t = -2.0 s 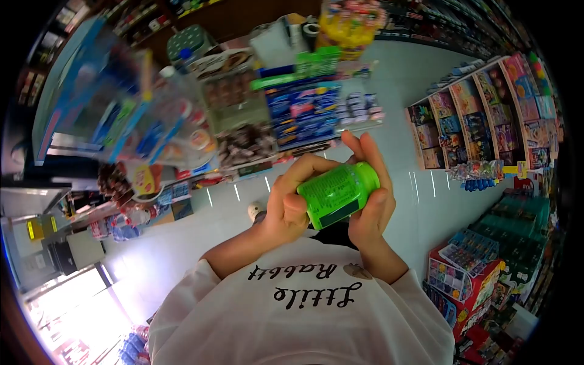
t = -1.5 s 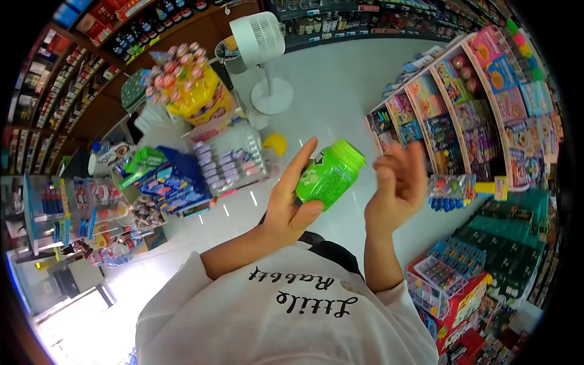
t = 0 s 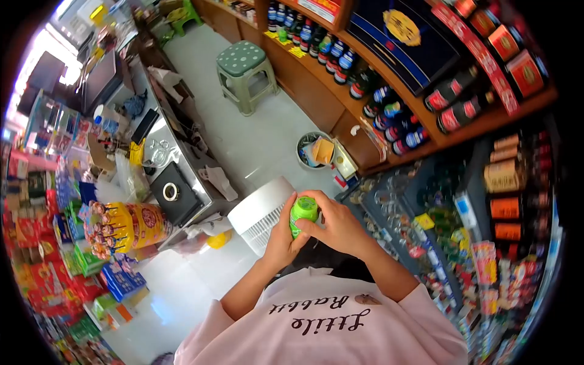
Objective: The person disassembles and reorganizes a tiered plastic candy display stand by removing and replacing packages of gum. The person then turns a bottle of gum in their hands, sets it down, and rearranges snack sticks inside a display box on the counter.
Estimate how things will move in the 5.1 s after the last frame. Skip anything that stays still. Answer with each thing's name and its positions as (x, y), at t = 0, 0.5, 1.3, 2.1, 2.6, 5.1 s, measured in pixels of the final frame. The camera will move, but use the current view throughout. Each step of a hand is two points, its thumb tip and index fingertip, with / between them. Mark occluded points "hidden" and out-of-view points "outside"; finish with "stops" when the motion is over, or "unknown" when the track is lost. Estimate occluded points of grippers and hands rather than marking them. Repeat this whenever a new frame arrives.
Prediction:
green gum bottle: (303, 214) (288, 39) (276, 28) (269, 35) (269, 35) hidden
left hand: (311, 230)/(291, 194) (256, 172)/(247, 165) (249, 174)/(237, 177) (241, 267)/(230, 263) unknown
right hand: (300, 223)/(306, 197) (291, 44)/(294, 36) (281, 26)/(281, 20) (252, 115)/(247, 114) (165, 335)/(159, 332) unknown

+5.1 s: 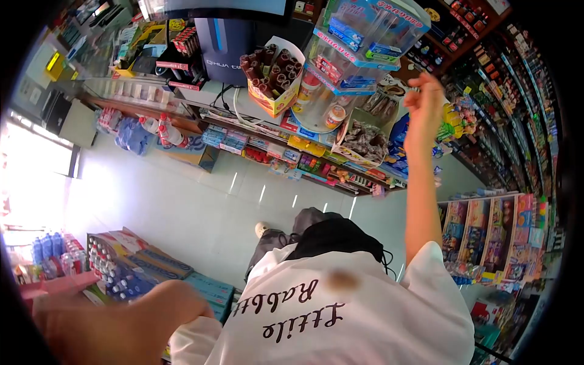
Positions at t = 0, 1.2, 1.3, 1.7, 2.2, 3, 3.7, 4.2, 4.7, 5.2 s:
clear and blue tiered gum display top: (365, 38) (341, 42) (342, 44) (345, 50) (342, 55) (345, 50) (343, 46) (351, 49) (332, 55) (263, 83)
round clear display base with gum bottles: (322, 108) (328, 107) (325, 110) (335, 109) (330, 104) stops

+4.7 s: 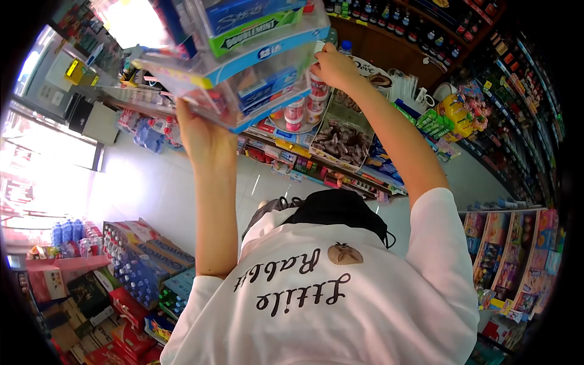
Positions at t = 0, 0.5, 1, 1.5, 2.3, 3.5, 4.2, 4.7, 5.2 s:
clear and blue tiered gum display top: (233, 55) (143, 108) (106, 159) (106, 155) (113, 154) (114, 174) (114, 173) (116, 171) (120, 159)
red gum bottle with white lid: hidden (323, 74) (304, 60) (299, 40) (245, 63) (255, 84) (263, 105) (264, 110) (264, 110)
red gum bottle with white lid: hidden (275, 59) (275, 59) (275, 59) (275, 59) (275, 59) (275, 59) (275, 59) (272, 71)
left hand: (177, 98)/(193, 87) (147, 168)/(152, 151) (133, 212)/(133, 200) (131, 205)/(132, 196) (137, 204)/(137, 185) (127, 220)/(132, 205) (129, 222)/(132, 208) (132, 216)/(135, 205) (134, 208)/(138, 197)
right hand: (312, 68)/(320, 62) (313, 56)/(321, 51) (315, 61)/(323, 36) (316, 44)/(309, 22) (252, 43)/(275, 42) (256, 59)/(275, 61) (281, 88)/(282, 92) (271, 54)/(292, 60) (251, 58)/(281, 61)

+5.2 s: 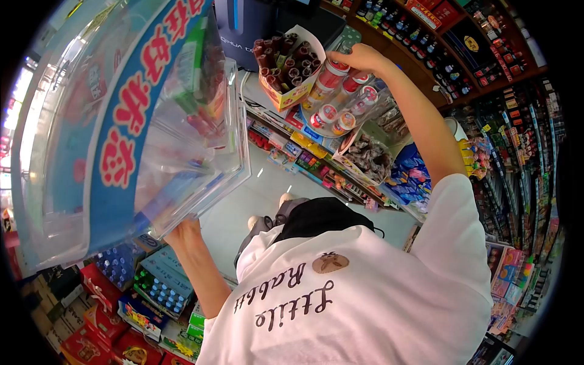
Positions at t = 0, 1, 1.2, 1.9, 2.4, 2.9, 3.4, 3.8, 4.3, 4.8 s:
clear and blue tiered gum display top: (137, 132) (133, 147) (132, 143) (149, 139) (157, 142) (192, 112) (176, 133) (173, 133) (168, 143) (172, 149)
red gum bottle with white lid: (333, 73) (370, 62) (378, 77) (354, 89) (340, 98) (354, 85) (371, 69) (346, 87) (336, 108) (336, 108)
left hand: (152, 202)/(159, 188) (153, 202)/(159, 189) (156, 208)/(161, 199) (164, 204)/(174, 186) (170, 193)/(180, 174) (182, 194)/(193, 179) (187, 192)/(194, 180) (176, 197)/(183, 177) (178, 198)/(184, 182) (179, 198)/(184, 184)
right hand: (326, 56)/(346, 67) (382, 55)/(371, 49) (383, 68)/(372, 64) (358, 78)/(350, 76) (344, 93)/(339, 86) (340, 74)/(346, 77) (358, 67)/(365, 60) (339, 76)/(348, 75) (334, 88)/(334, 87) (335, 99)/(329, 93)

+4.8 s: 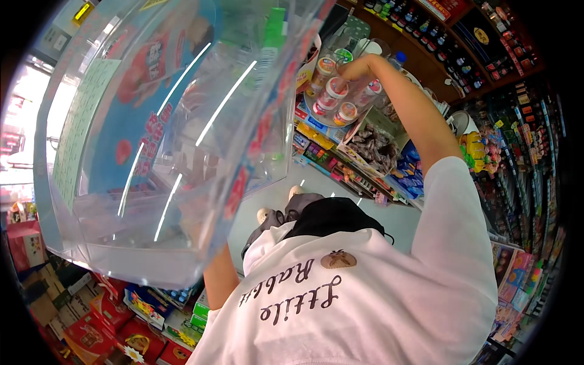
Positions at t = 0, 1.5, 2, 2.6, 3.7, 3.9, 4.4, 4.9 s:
clear and blue tiered gum display top: (169, 137) (164, 184) (219, 145) (432, 65) (395, 29) stops
left hand: (175, 184)/(180, 170) (163, 223)/(169, 210) (167, 189)/(183, 174) (349, 58)/(370, 60) (323, 29)/(330, 30) (325, 25)/(335, 29) (329, 34)/(327, 35) (342, 55)/(324, 45)
right hand: (335, 86)/(331, 81) (353, 91)/(345, 81) (339, 206)/(344, 117) (411, 154)/(463, 106) (384, 96)/(418, 63) (386, 95)/(420, 59) (389, 95)/(410, 63) (396, 96)/(401, 69)

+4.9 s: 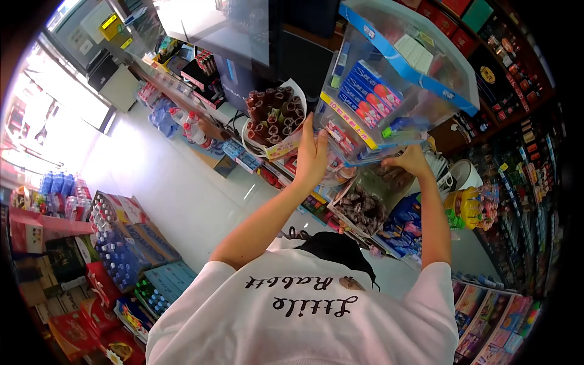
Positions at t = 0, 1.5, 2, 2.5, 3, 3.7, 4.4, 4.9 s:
clear and blue tiered gum display top: (388, 91) (376, 89) (378, 92) (376, 90) (381, 93) (385, 96) (362, 83) (361, 82)
left hand: (323, 128)/(311, 113) (350, 171)/(313, 124) (348, 171)/(308, 123) (347, 170)/(309, 122) (344, 172)/(311, 138) (339, 166)/(308, 130) (310, 146)/(310, 138) (307, 147)/(308, 139)
right hand: (383, 163)/(392, 132) (387, 160)/(393, 138) (376, 167)/(389, 131) (377, 164)/(392, 125) (387, 157)/(396, 134) (363, 173)/(387, 143) (342, 173)/(394, 142) (343, 172)/(391, 143)

